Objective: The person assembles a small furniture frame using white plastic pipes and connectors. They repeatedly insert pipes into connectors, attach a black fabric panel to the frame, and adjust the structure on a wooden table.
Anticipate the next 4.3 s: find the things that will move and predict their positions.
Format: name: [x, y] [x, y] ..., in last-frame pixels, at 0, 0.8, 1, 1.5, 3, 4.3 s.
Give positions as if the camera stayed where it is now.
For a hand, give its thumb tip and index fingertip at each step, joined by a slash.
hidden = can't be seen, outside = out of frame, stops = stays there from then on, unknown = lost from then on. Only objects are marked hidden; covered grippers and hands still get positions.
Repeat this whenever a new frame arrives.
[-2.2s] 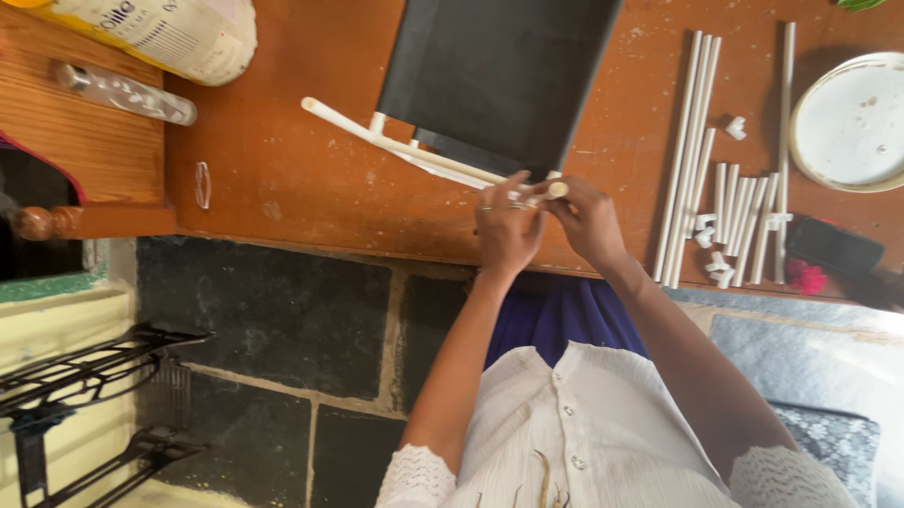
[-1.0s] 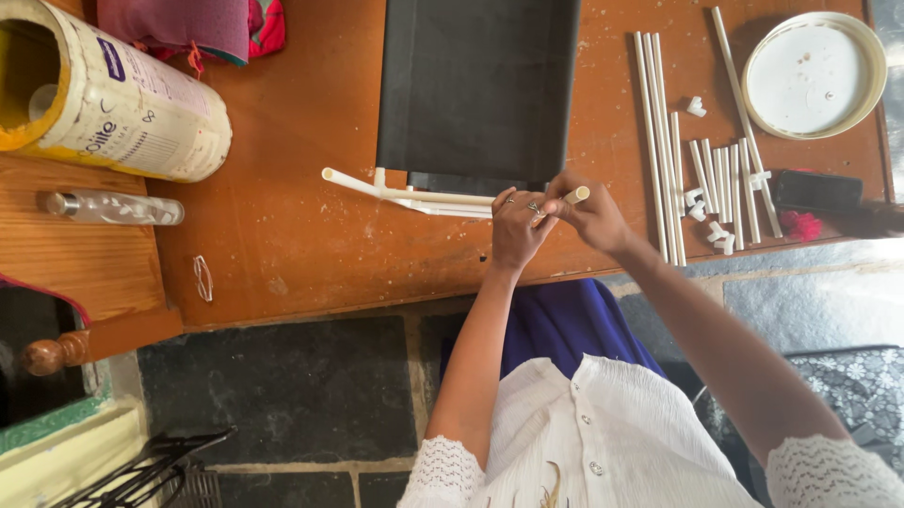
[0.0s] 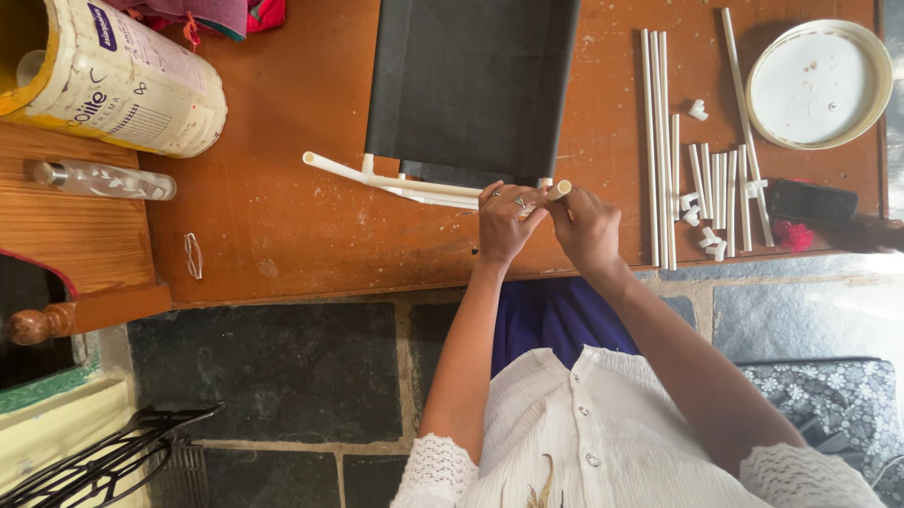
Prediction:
black fabric rack with white pipe frame: [469, 87] [471, 82] [471, 83] [480, 52] [478, 59] [513, 82]
short white pipe: [557, 192] [561, 192] [563, 194] [565, 193] [630, 181] [482, 196]
left hand: [551, 205]/[548, 193] [548, 205]/[543, 201] [549, 205]/[541, 202] [556, 202]/[542, 203] [602, 202]/[583, 199] [409, 230]/[398, 198]
right hand: [549, 195]/[559, 199] [547, 197]/[548, 192] [547, 203]/[547, 198] [536, 191]/[543, 198] [610, 187]/[624, 205] [460, 211]/[447, 186]

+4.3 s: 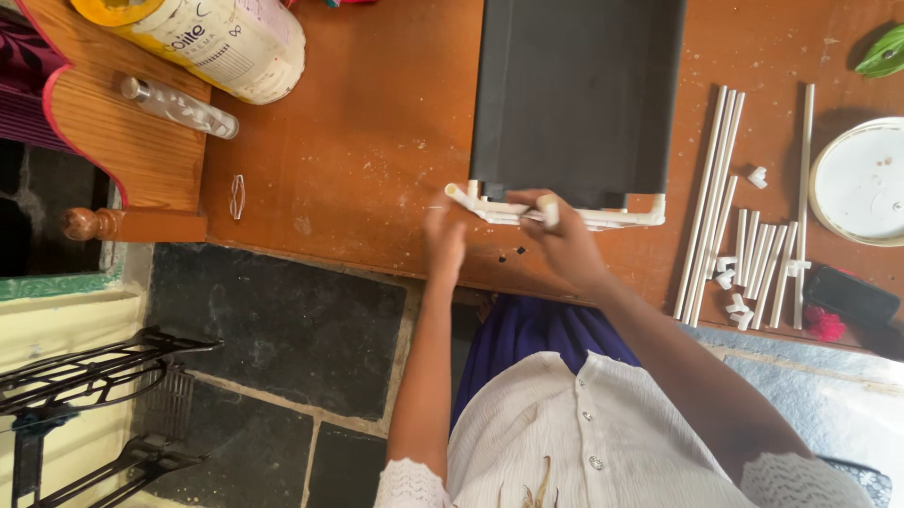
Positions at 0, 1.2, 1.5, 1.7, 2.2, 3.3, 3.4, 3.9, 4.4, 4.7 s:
black fabric rack with white pipe frame: [576, 99] [576, 99] [576, 81] [559, 57] [532, 43] [622, 123] [620, 127] [618, 108] stops
short white pipe: [545, 212] [687, 298] [733, 285] [753, 280] [726, 230] hidden hidden hidden hidden hidden
short white pipe: [463, 199] [463, 199] [463, 199] [463, 199] [463, 199] [545, 217] [541, 223] [532, 226] [531, 226] [539, 229]
left hand: [459, 226]/[455, 193] [599, 277]/[589, 276] [716, 231]/[719, 206] [748, 188]/[749, 157] [701, 201]/[704, 186] [525, 231]/[514, 228] [533, 232]/[528, 218] [539, 235]/[538, 227] [541, 231]/[537, 223] [547, 227]/[542, 218]
right hand: [520, 220]/[513, 194] [681, 275]/[675, 290] [757, 288]/[739, 277] [761, 264]/[756, 264] [705, 248]/[701, 237] [553, 247]/[572, 216] [502, 244]/[523, 222] [503, 229]/[514, 243] [502, 221]/[522, 238] [519, 206]/[525, 230]

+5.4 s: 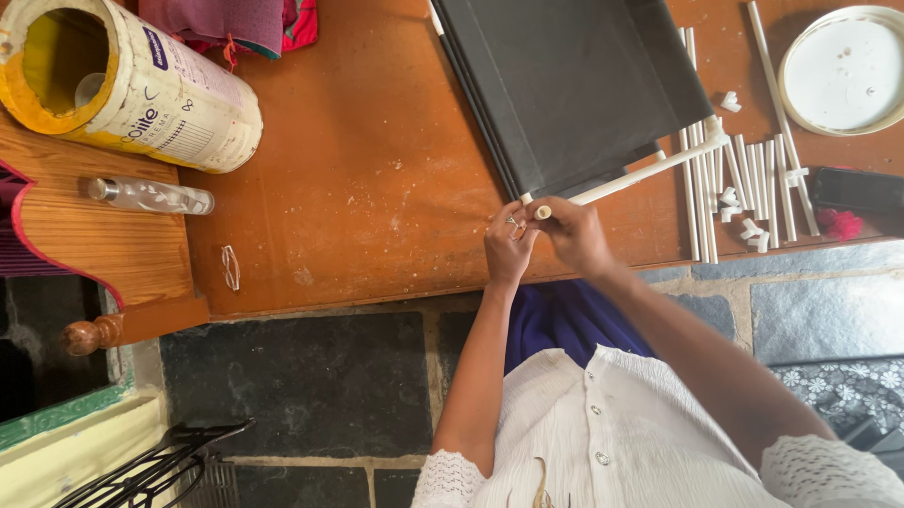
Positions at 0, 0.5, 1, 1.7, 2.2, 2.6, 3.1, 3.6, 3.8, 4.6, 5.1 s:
black fabric rack with white pipe frame: [572, 85] [570, 84] [574, 84] [567, 80] [536, 76] [529, 41] [523, 26] [524, 44] [501, 57] [488, 82] [492, 55]
short white pipe: [542, 213] [542, 208] [543, 197] [613, 111] [790, 191] [723, 186] [707, 162] stops
white plastic corner connector: hidden hidden hidden hidden hidden hidden hidden hidden hidden outside [684, 164]
left hand: [540, 219]/[533, 208] [533, 218]/[526, 212] [538, 208]/[525, 215] [534, 207]/[527, 195] [552, 187]/[551, 176] [664, 122]/[642, 87] [620, 127]/[629, 86] [613, 148]/[620, 84] [545, 200]/[539, 146] [504, 191]/[460, 174] [523, 114]/[450, 113]
right hand: [535, 218]/[528, 213] [510, 197]/[526, 221] [519, 203]/[528, 208] [586, 108]/[592, 134] [757, 197]/[760, 191] [714, 227]/[706, 206] [693, 204]/[691, 186] [701, 216]/[690, 202] [696, 194]/[678, 182] outside [662, 168]/[661, 156]

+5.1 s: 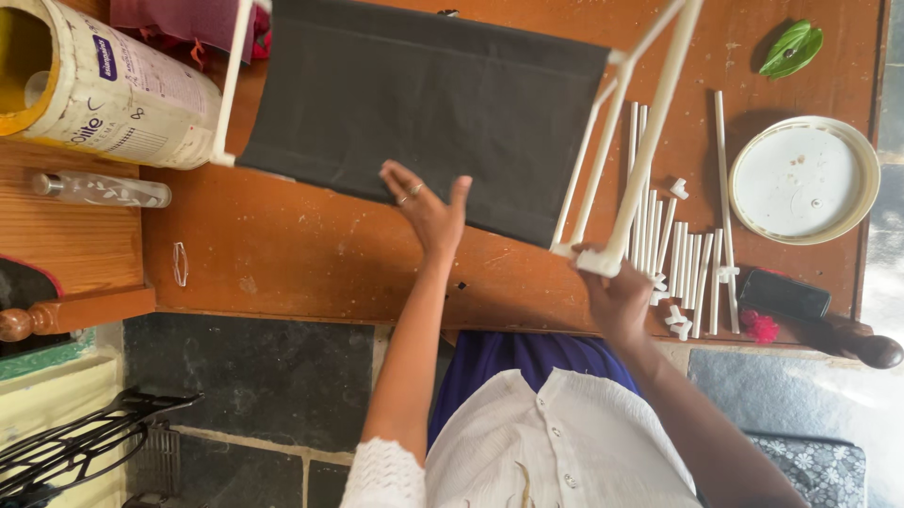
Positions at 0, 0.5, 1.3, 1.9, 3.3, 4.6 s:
black fabric rack with white pipe frame: [424, 120] [442, 114] [435, 136] [428, 137] [374, 151] [376, 145]
thick white pipe: [651, 130] [651, 130] [549, 199] [521, 234] [412, 317] [342, 355]
white plastic corner connector: hidden [623, 140] [623, 140] [623, 140] [485, 246] [490, 232]
white plastic corner connector: [599, 262] [420, 277] [427, 288] [396, 295] [273, 312] [273, 312]
left hand: [459, 177]/[387, 165] [409, 189]/[424, 179] [447, 281]/[427, 271] [394, 301]/[397, 291] [492, 264]/[483, 285] [419, 295]/[421, 292]
right hand: [579, 261]/[580, 249] [438, 285]/[431, 269] [465, 250]/[444, 260] [522, 261]/[506, 271] [511, 228]/[487, 232] [512, 210]/[486, 215]

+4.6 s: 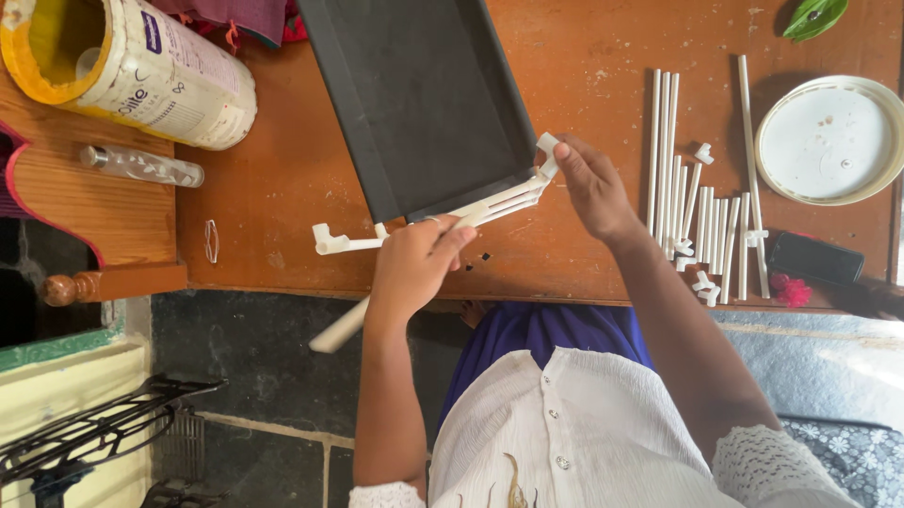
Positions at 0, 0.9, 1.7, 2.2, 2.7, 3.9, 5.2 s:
black fabric rack with white pipe frame: [420, 106] [427, 78] [427, 78] [427, 78] [427, 78] [427, 78] [470, 106]
thick white pipe: [398, 279] [677, 277] [716, 163] [738, 148] stops
white plastic corner connector: [548, 155] [589, 136] [589, 136] [589, 136] [589, 136] [524, 202] hidden
left hand: [469, 230]/[467, 233] [653, 293]/[670, 274] [610, 266]/[611, 253] [614, 256]/[617, 246] [550, 205]/[535, 181] [411, 252]/[401, 246] [475, 228]/[471, 242]
right hand: [562, 147]/[532, 160] [683, 262]/[690, 250] [707, 221]/[704, 202] [699, 217]/[696, 202] [598, 191]/[609, 156] [519, 171]/[520, 164] [463, 229]/[464, 233]

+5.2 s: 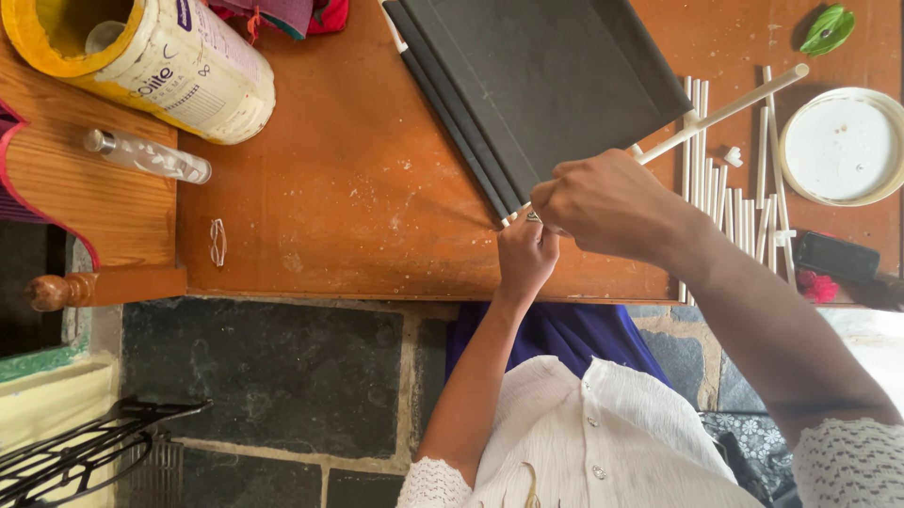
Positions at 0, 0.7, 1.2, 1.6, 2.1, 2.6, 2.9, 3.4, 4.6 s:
black fabric rack with white pipe frame: [540, 92] [542, 93] [536, 48] [536, 48] [536, 48] [536, 48] [536, 48] [536, 48] [494, 64]
white plastic corner connector: hidden hidden [719, 241] [740, 253] hidden hidden hidden hidden hidden
white plastic corner connector: hidden [565, 217] [726, 192] [766, 226] [760, 203] [718, 163] stops
left hand: [553, 214]/[550, 229] [563, 216]/[553, 220] [615, 260]/[614, 258] [729, 232]/[734, 220] [758, 222]/[756, 215] [753, 220]/[750, 214] [759, 219]/[756, 212] [714, 193]/[711, 183] [592, 202]/[587, 198]
right hand: [569, 210]/[570, 213] [562, 224]/[547, 196] [704, 202]/[691, 193] [745, 235]/[744, 221] [740, 217]/[742, 205] [742, 203]/[739, 198] [747, 222]/[748, 216] [748, 206]/[742, 202] [606, 186]/[603, 193]

